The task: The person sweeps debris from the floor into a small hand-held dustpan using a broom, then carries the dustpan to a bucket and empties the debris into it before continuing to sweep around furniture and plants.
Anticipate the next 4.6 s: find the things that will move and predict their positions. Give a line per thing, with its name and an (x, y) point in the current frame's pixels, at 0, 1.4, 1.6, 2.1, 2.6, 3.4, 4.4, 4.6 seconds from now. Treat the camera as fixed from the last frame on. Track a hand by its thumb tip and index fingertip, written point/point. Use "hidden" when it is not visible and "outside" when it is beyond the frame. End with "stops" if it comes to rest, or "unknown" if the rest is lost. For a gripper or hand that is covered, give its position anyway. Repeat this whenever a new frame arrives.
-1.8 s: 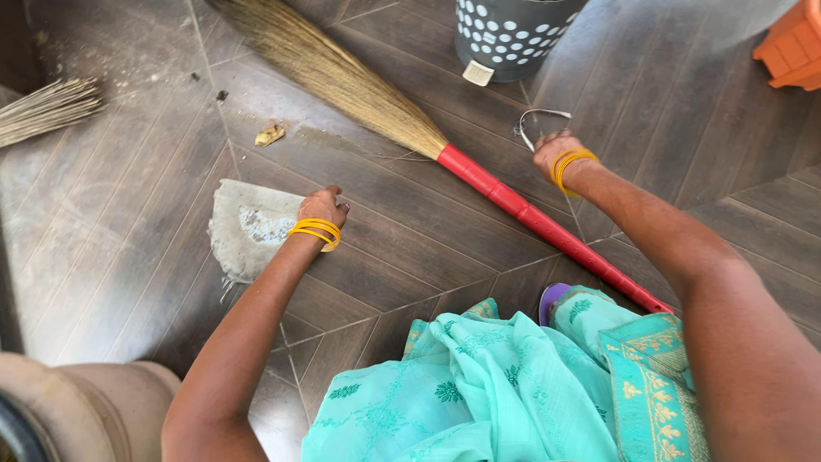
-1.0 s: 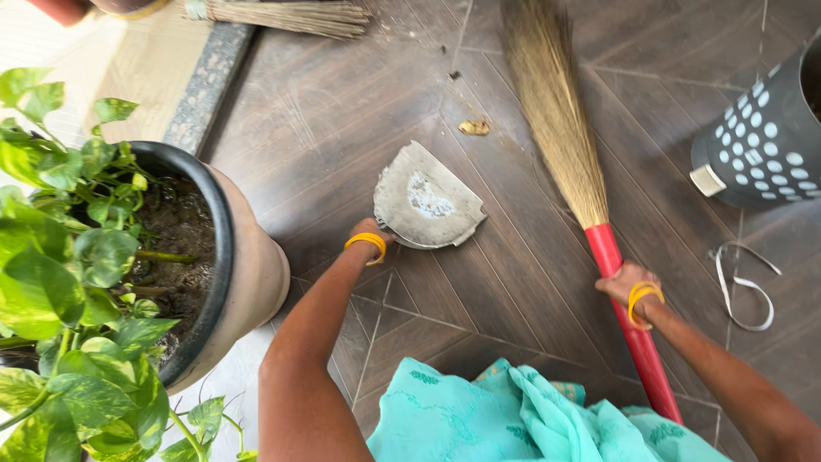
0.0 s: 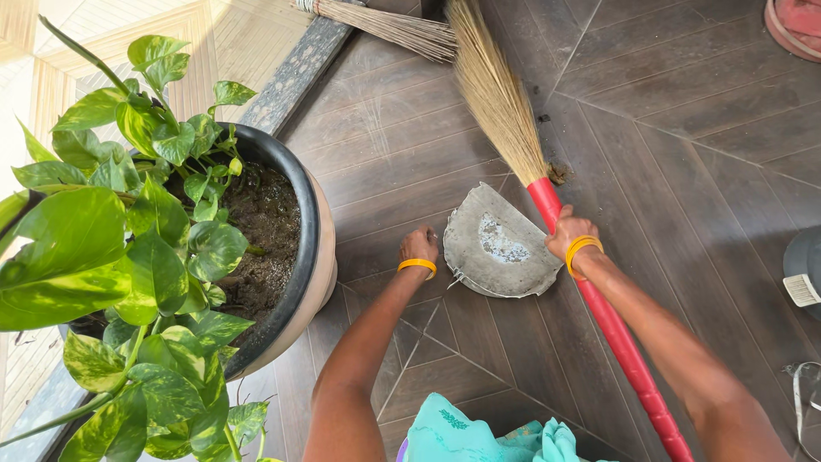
grass broom with red handle: (543, 193) (513, 173) (524, 234) (522, 207) (494, 191) (520, 215) (567, 253) (631, 215)
left hand: (434, 235)/(430, 233) (448, 218)/(417, 195) (440, 213)/(408, 194) (446, 211)/(417, 194) (453, 213)/(424, 197) (455, 218)/(423, 189) (573, 231)/(519, 194) (612, 203)/(567, 171)
right hand: (553, 235)/(569, 217) (524, 218)/(537, 206) (532, 283)/(548, 260) (529, 252)/(538, 242) (501, 228)/(515, 222) (537, 249)/(552, 227) (610, 411)/(619, 402) (650, 374)/(662, 359)

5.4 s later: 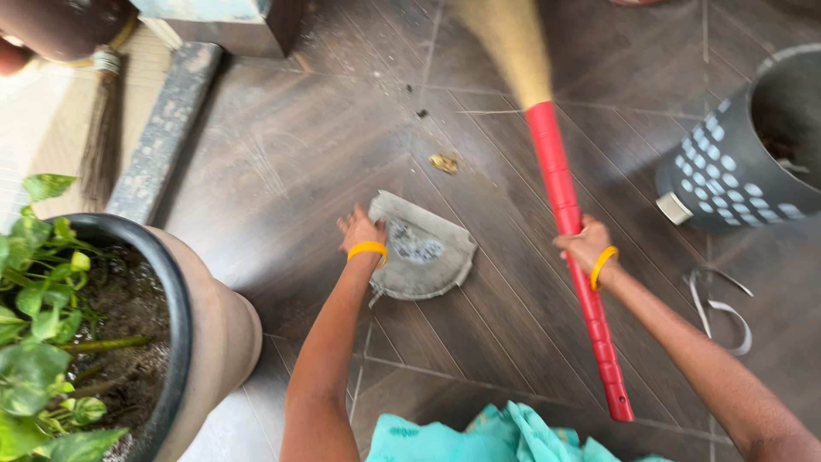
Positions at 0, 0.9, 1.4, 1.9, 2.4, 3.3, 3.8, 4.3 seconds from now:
grass broom with red handle: (541, 118) (500, 44) outside outside (436, 2) (434, 31) (499, 64) (416, 118)
left hand: (384, 223)/(357, 206) (347, 239)/(333, 214) (344, 203)/(332, 198) (349, 212)/(333, 191) (353, 215)/(332, 191) (367, 224)/(333, 194) (366, 224)/(332, 192) (366, 220)/(341, 192)
right hand: (556, 242)/(562, 228) (499, 171)/(504, 158) (453, 50)/(460, 51) (486, 126)/(492, 123) (467, 122)/(473, 109) (485, 108)/(494, 86) (562, 165)/(576, 138) (452, 236)/(454, 218)

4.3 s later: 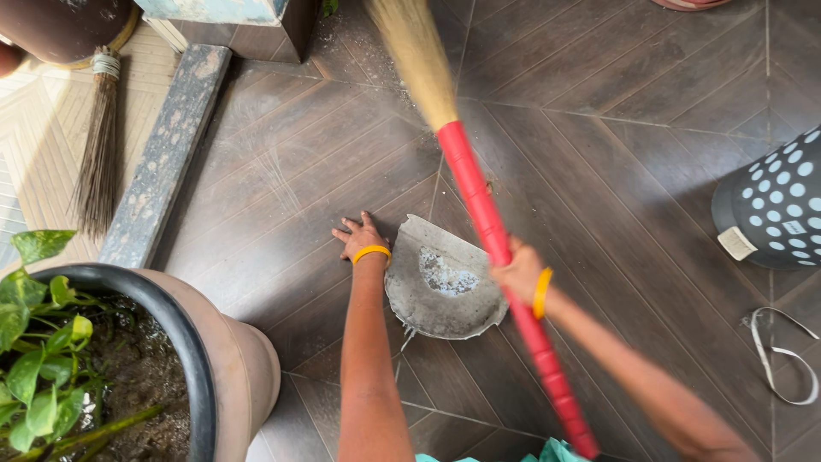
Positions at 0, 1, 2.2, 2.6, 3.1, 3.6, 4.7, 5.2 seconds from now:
grass broom with red handle: (453, 137) (383, 196) (414, 242) (414, 207) (442, 181) (525, 105) (596, 202) (616, 210)
worn gray dustpan: (444, 280) (444, 280) (444, 280) (444, 280) (468, 271) (449, 274) (435, 272) (437, 265)
left hand: (390, 242)/(362, 211) (340, 232)/(347, 243) (443, 295)/(409, 274) (437, 276)/(400, 245) (405, 260)/(400, 267) (414, 312)/(375, 294) (409, 308)/(382, 301) (400, 303)/(387, 298)
right hand: (491, 269)/(493, 249) (378, 302)/(385, 304) (428, 376)/(435, 368) (423, 347)/(428, 328) (443, 306)/(447, 293) (569, 202)/(579, 176) (612, 274)/(638, 264) (617, 281)/(630, 276)

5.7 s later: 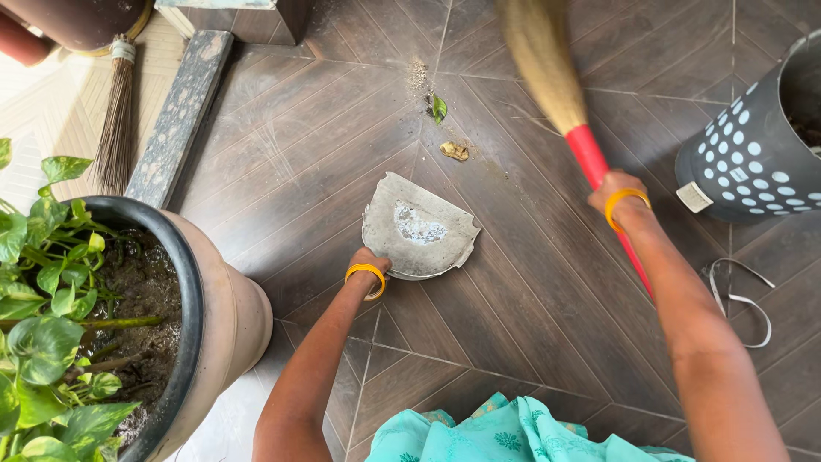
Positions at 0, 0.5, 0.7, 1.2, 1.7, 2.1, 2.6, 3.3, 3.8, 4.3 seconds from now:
grass broom with red handle: (581, 139) (549, 197) (609, 228) (542, 249) (566, 184) (542, 231) (570, 241) (551, 264) (658, 242) (541, 274)
worn gray dustpan: (419, 227) (413, 215) (415, 218) (430, 230) (423, 215) (428, 197) (418, 202) (398, 214) stops
left hand: (391, 264)/(383, 270) (378, 254)/(370, 256) (379, 256)/(371, 257) (402, 271)/(400, 276) (402, 258)/(402, 262) (406, 237)/(405, 241) (390, 242)/(387, 246) (377, 242)/(374, 246) (375, 248)/(369, 251) (375, 250)/(369, 253)
right hand: (595, 196)/(612, 183) (586, 251)/(599, 236) (632, 293)/(657, 279) (563, 309)/(582, 296) (594, 240)/(613, 221) (583, 284)/(599, 269) (607, 300)/(625, 291) (614, 323)/(625, 303) (667, 313)/(698, 302) (579, 335)/(597, 317)

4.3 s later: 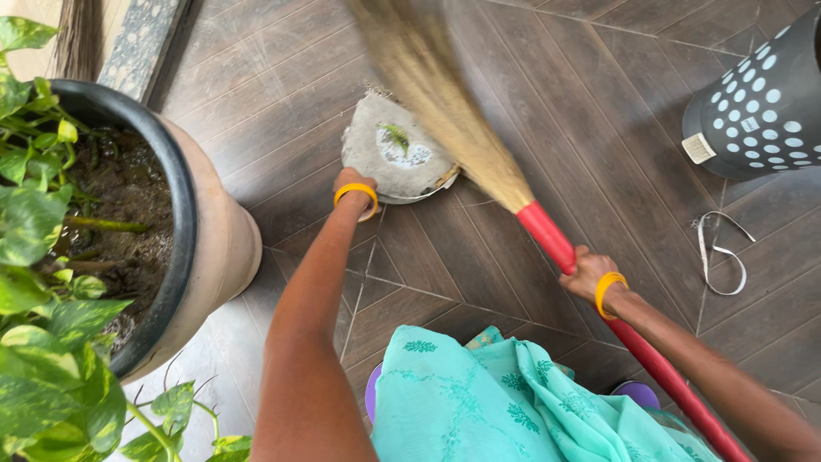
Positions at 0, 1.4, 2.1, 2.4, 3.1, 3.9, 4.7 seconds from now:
grass broom with red handle: (534, 218) (558, 246) (479, 220) (550, 250) (591, 218) (630, 197) (594, 260)
worn gray dustpan: (398, 148) (385, 80) (384, 58) (375, 64) (402, 56) (421, 175) (445, 171)
left hand: (368, 183)/(362, 186) (340, 138)/(337, 130) (340, 111)/(336, 104) (331, 106)/(330, 101) (351, 116)/(356, 107) (382, 214)/(379, 218) (418, 203)/(406, 211)
right hand: (564, 277)/(583, 261) (555, 268)/(576, 253) (474, 240)/(497, 224) (542, 270)/(569, 260) (592, 234)/(611, 222) (638, 220)/(655, 201) (592, 282)/(614, 265)

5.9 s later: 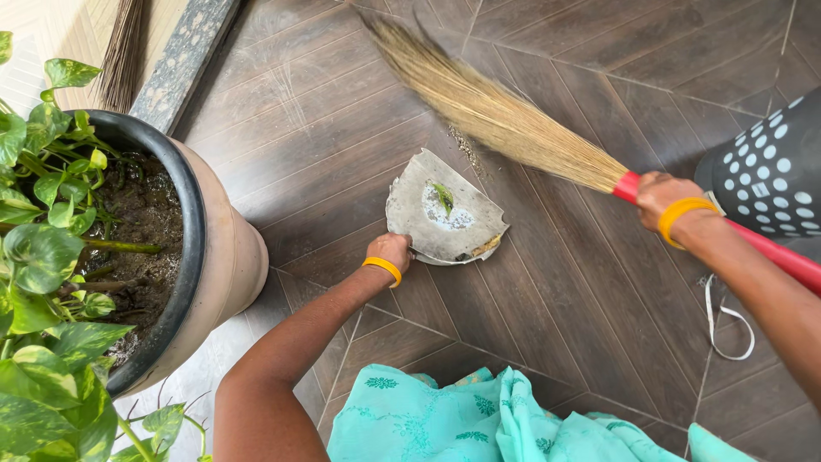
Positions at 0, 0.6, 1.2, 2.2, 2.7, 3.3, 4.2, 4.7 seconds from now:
grass broom with red handle: (629, 187) (533, 195) (691, 240) (650, 290) (651, 298) (639, 301) (610, 323) (591, 325)
worn gray dustpan: (444, 209) (431, 206) (437, 203) (424, 197) (419, 200) (404, 206) (371, 245) (364, 251)
left hand: (412, 256)/(407, 249) (403, 248)/(397, 243) (412, 247)/(405, 239) (391, 237)/(386, 223) (382, 241)/(379, 227) (367, 250)/(364, 234) (349, 271)/(346, 258) (344, 280)/(341, 268)
right hand: (645, 201)/(651, 187) (553, 215)/(559, 198) (687, 270)/(722, 249) (652, 314)/(677, 296) (649, 327)/(676, 306) (638, 329)/(660, 309) (611, 353)/(629, 325) (596, 352)/(608, 323)

